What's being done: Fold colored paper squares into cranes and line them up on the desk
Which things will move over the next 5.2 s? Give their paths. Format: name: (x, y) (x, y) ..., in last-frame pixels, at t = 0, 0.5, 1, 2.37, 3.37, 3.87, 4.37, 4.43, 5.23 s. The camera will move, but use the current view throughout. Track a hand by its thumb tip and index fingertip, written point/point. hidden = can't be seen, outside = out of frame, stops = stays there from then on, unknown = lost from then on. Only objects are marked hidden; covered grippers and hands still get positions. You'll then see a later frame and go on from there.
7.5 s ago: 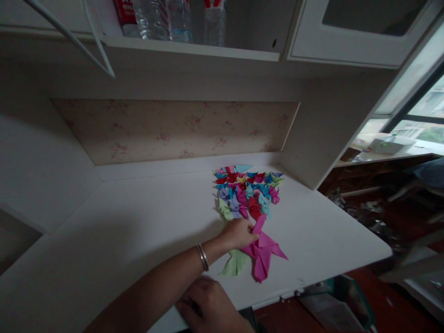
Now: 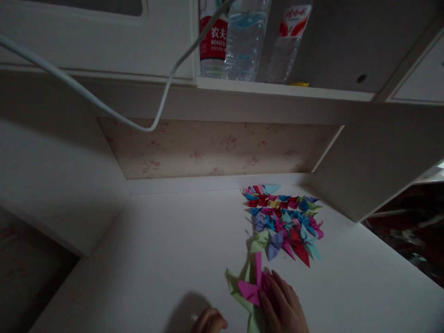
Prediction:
large magenta origami bird: (258, 290) (199, 268) (204, 256) (171, 219) (155, 212) stops
large light green origami bird: (247, 298) (179, 279) (184, 270) (154, 229) (140, 221) (140, 221) (140, 221) (140, 221) hidden
bunch of colorful paper cranes: (286, 231) (286, 231) (286, 231) (286, 231) (284, 230) (236, 228) (186, 225) (179, 225) (182, 219)
right hand: (263, 297)/(262, 278) (248, 266)/(244, 258) (270, 276)/(264, 278) (266, 277)/(259, 276) (320, 235)/(318, 232) unknown

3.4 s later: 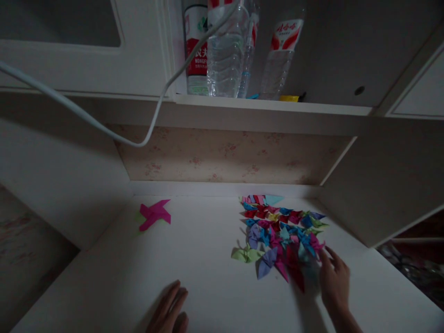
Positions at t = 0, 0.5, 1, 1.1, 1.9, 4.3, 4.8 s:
bunch of colorful paper cranes: (281, 246) (229, 237) (179, 229) (172, 227) (175, 222) (154, 210) (157, 210)
row of multicolored folded cranes: (282, 216) (282, 216) (282, 216) (282, 216) (282, 216) (162, 212) (162, 212)

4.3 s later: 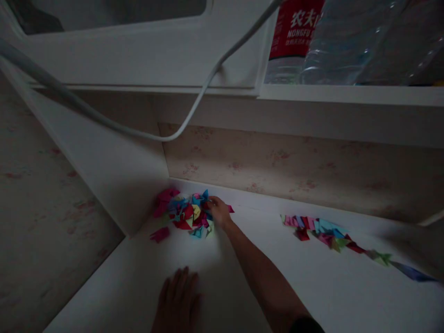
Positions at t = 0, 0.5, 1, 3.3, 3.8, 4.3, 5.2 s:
bunch of pink and pale blue folded papers: (311, 225) (311, 225) (299, 223) hidden hidden hidden (186, 217)
right hand: (213, 201)/(211, 199) (349, 217)/(341, 212) (302, 216)/(305, 221) unknown

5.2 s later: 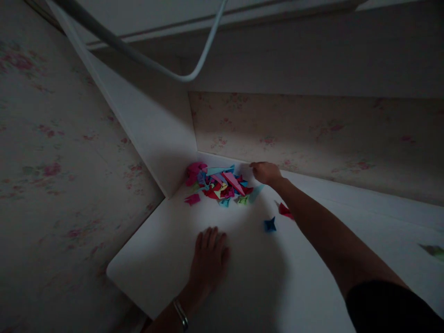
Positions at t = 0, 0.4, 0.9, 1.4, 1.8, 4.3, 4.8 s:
bunch of colorful paper cranes: (223, 186) (223, 186) (219, 186) (223, 187) (227, 189) (218, 188) (208, 185)
bunch of pink and pale blue folded papers: (232, 179) (232, 179) (232, 179) (232, 179) (232, 179) (232, 179) (210, 179)
green and dark blue folded papers: (434, 252) (434, 252) (434, 252) (434, 252) (434, 252) (229, 180) (181, 183)
right hand: (254, 170)/(250, 166) (332, 211)/(332, 208) (233, 180)/(234, 175) (244, 172)/(241, 169) (310, 193)/(306, 190) (231, 178)/(234, 178) (189, 194)/(189, 183)

